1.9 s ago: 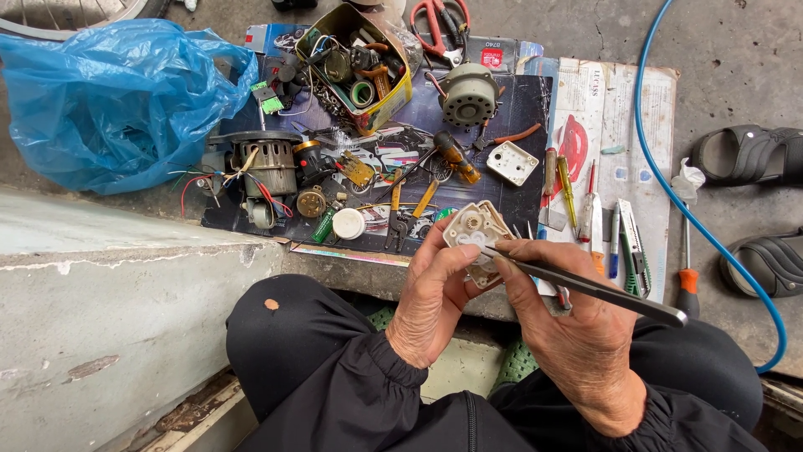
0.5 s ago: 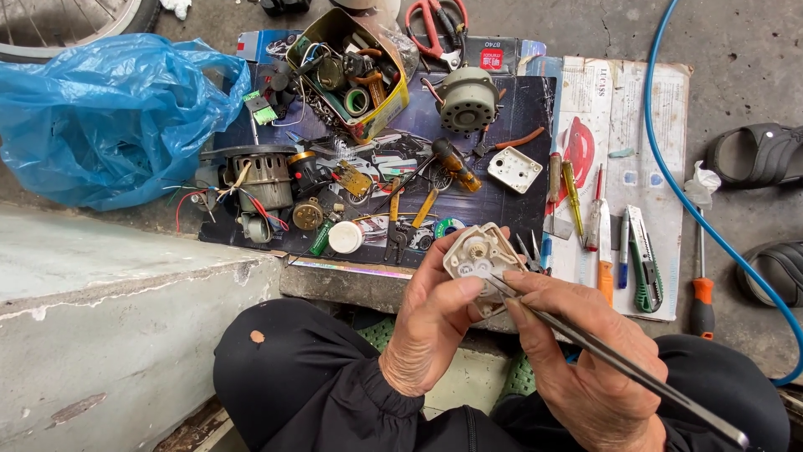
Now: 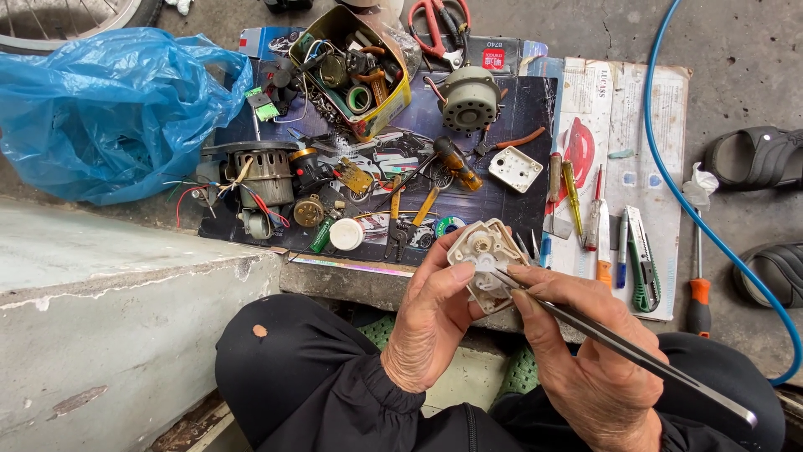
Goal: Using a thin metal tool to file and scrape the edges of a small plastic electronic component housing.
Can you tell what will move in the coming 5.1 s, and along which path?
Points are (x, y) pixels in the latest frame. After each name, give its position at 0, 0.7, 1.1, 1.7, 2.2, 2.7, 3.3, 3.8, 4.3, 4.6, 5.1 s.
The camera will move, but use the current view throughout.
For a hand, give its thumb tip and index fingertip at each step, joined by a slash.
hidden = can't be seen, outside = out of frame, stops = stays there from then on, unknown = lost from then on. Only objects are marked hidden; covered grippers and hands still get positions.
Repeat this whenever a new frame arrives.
long metal tweezers: (625, 347) (629, 336) (622, 333) (612, 326) (606, 332) (602, 338) (600, 339) (596, 336) (598, 331) (595, 340) (588, 345)
left hand: (460, 273)/(475, 229) (453, 267)/(474, 227) (459, 266)/(474, 227) (461, 264)/(474, 228) (461, 263)/(474, 229) (458, 263)/(473, 231) (459, 262)/(473, 230) (460, 261)/(473, 230) (464, 258)/(478, 231) (461, 257)/(478, 229) (456, 255)/(480, 231)
right hand: (516, 305)/(540, 293) (519, 297)/(552, 282) (518, 296)/(545, 281) (512, 295)/(532, 272) (510, 297)/(532, 279) (508, 298)/(530, 281) (506, 298)/(529, 282) (505, 296)/(527, 280) (505, 291)/(529, 277) (504, 296)/(527, 280) (502, 299)/(521, 286)

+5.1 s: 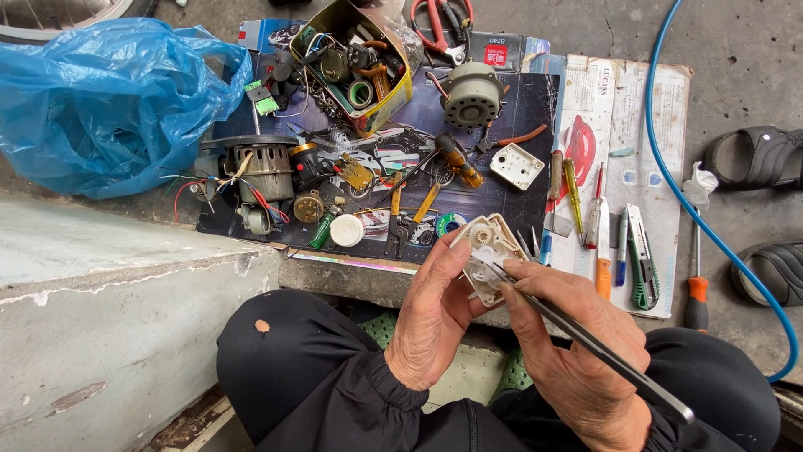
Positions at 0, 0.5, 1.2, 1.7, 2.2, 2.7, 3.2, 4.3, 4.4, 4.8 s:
cream plastic gearbox housing: (489, 257) (490, 255) (492, 252) (490, 252) (487, 250) (493, 231) (562, 238) (644, 307) (631, 299) (611, 273)
long metal tweezers: (591, 342) (625, 321) (605, 311) (594, 322) (592, 306) (612, 216) (665, 242) (798, 344) (788, 342) (756, 306)
left hand: (459, 251)/(483, 228) (452, 244)/(486, 224) (455, 246)/(484, 221) (471, 259)/(479, 221) (473, 251)/(481, 227) (461, 225)/(480, 211) (531, 256)/(541, 231) (577, 346)/(562, 281) (567, 335)/(551, 271) (546, 315)/(527, 252)
right hand: (505, 295)/(525, 283) (523, 283)/(555, 269) (514, 281)/(531, 260) (510, 284)/(526, 261) (505, 286)/(523, 257) (558, 268)/(581, 206) (545, 286)/(618, 200) (571, 360)/(744, 283) (568, 358)/(730, 284) (559, 335)/(690, 256)

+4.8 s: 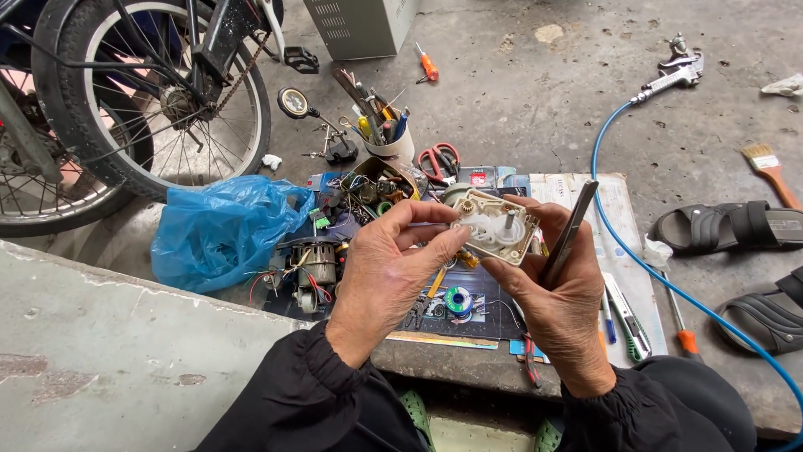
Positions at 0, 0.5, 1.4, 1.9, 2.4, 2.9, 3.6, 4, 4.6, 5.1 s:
cream plastic gearbox housing: (496, 226) (493, 229) (488, 232) (467, 237) (441, 265) (447, 265) (425, 259) (427, 268) (447, 281) (451, 282)
long metal tweezers: (570, 232) (567, 234) (558, 220) (588, 231) (619, 243) (547, 242) (533, 258) (540, 273) (538, 289) (544, 293)
left hand: (462, 244)/(455, 223) (455, 243)/(455, 227) (473, 282)/(464, 198) (473, 285)/(458, 211) (452, 301)/(430, 243) (457, 300)/(433, 245) (440, 291)/(410, 247) (440, 300)/(411, 254) (464, 317)/(434, 266) (467, 316)/(438, 267)
right hand: (487, 275)/(531, 213) (488, 277)/(530, 211) (503, 266)/(520, 208) (627, 218)/(615, 221) (635, 203)/(607, 226) (515, 248)/(522, 225) (508, 269)/(509, 261) (504, 282)/(508, 273) (482, 299)/(497, 274) (486, 303)/(503, 278)

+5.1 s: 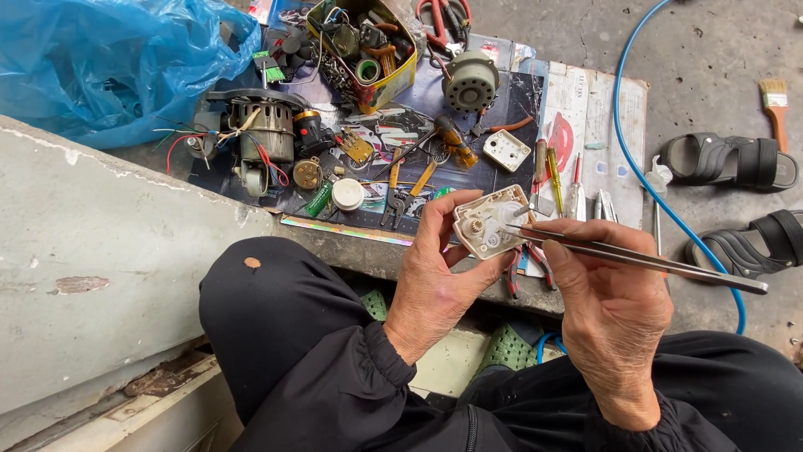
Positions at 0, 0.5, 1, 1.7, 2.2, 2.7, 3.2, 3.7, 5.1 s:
right hand: (543, 256)/(577, 230) (552, 250)/(586, 229) (556, 243)/(592, 223) (548, 245)/(585, 222) (548, 246)/(584, 222) (548, 246)/(585, 221) (552, 245)/(582, 224) (550, 252)/(583, 226) (563, 256)/(601, 230)

